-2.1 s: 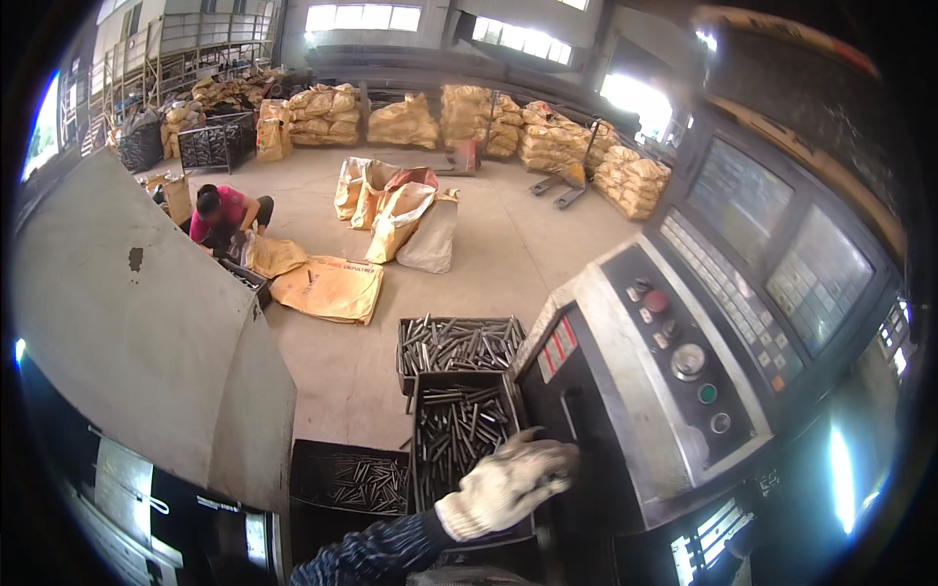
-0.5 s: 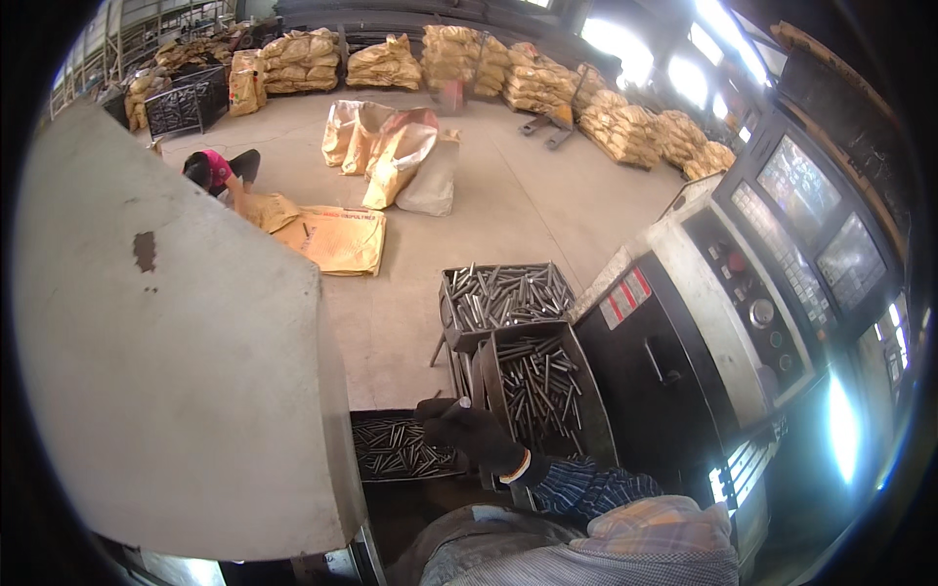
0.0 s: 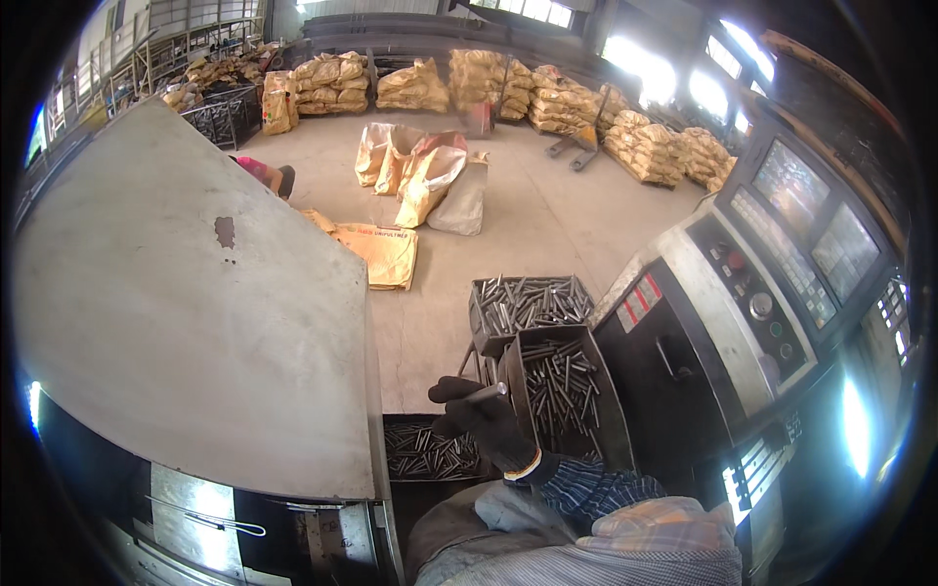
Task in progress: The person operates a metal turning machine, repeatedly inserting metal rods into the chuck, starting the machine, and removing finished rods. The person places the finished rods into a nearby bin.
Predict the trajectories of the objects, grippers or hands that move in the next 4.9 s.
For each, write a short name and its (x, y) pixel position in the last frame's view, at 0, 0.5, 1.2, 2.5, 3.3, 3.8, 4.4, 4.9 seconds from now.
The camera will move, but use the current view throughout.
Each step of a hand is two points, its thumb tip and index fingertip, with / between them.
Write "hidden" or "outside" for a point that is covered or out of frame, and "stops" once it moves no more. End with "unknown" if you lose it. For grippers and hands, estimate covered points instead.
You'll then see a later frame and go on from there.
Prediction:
short steel rod: (485, 393) (346, 542) hidden hidden hidden hidden hidden hidden
short steel rod: hidden (160, 584) hidden hidden hidden (404, 544) (558, 449) hidden
short steel rod: hidden hidden hidden hidden hidden hidden (604, 430) (782, 495)
right hand: (457, 406)/(443, 386) (391, 537)/(359, 512) unknown

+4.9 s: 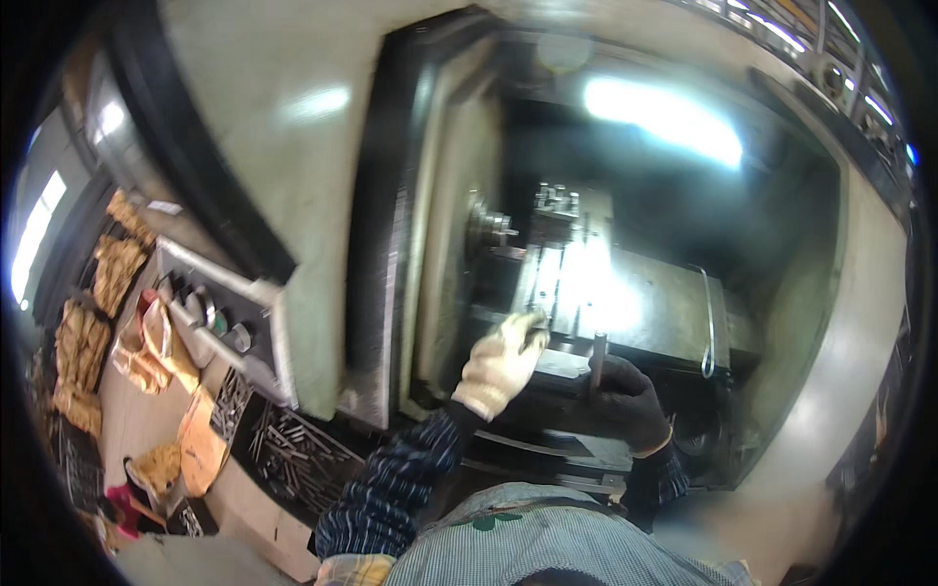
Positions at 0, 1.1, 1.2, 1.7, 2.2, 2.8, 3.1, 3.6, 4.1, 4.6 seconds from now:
short steel rod: (598, 362) (534, 244) (522, 239) hidden hidden hidden hidden hidden hidden hidden
short steel rod: (509, 231) (471, 347) (405, 380) (229, 387) (313, 357) (303, 516) outside outside outside hidden
left hand: (543, 338)/(539, 315) (505, 327)/(490, 291) (440, 342)/(417, 304) (226, 352)/(209, 330) (269, 355)/(254, 329) (281, 536)/(254, 517) outside unknown
right hand: (600, 403)/(589, 372) (548, 248)/(548, 242) (534, 240)/(535, 235) (495, 243)/(498, 228) (512, 241)/(502, 219) (452, 276)/(448, 254) outside/(275, 583) unknown

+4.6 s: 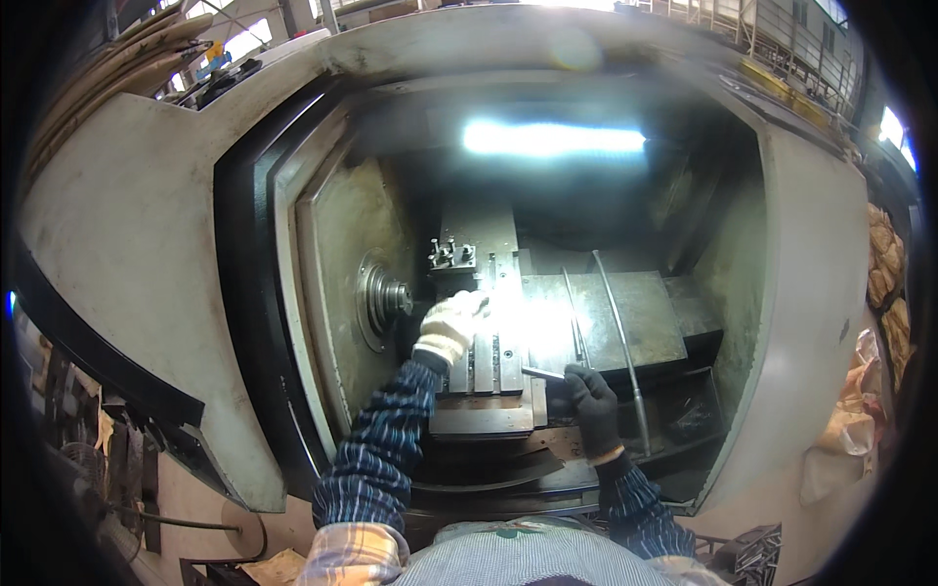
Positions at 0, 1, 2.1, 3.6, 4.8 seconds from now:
short steel rod: (478, 302) hidden hidden (337, 466) outside
short steel rod: (545, 375) (428, 302) (415, 298) hidden hidden
left hand: (490, 314)/(489, 298) (174, 470)/(157, 454) (170, 472)/(156, 463) (384, 477)/(394, 451) outside
right hand: (571, 378)/(566, 371) (449, 283)/(442, 297) (393, 309)/(411, 299) (613, 512)/(623, 493) outside

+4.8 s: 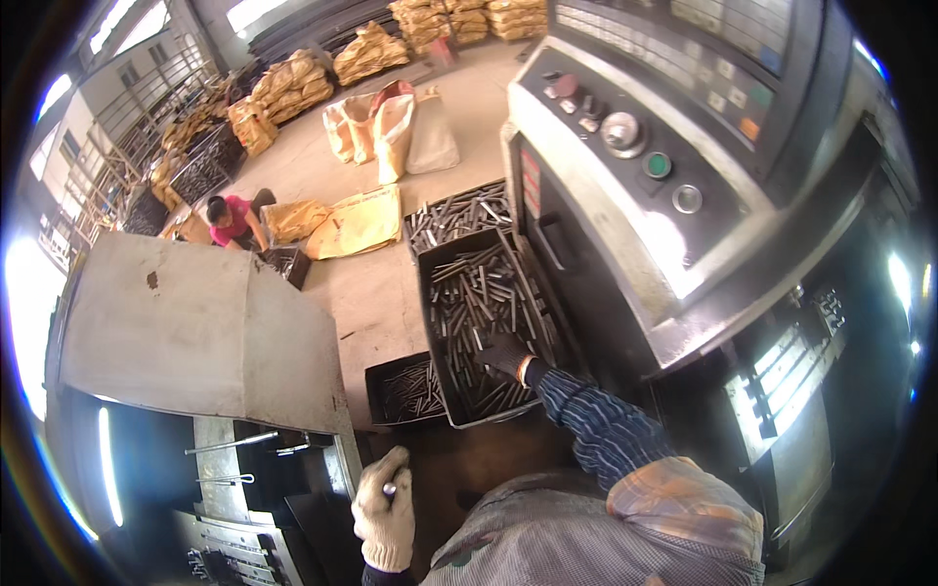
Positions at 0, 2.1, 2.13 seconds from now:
short steel rod: (479, 341) (794, 317) (796, 314)
left hand: (401, 475)/(398, 455) (703, 256)/(686, 242) (687, 244)/(670, 220)
right hand: (477, 357)/(483, 361) (806, 314)/(792, 306) (802, 306)/(787, 299)

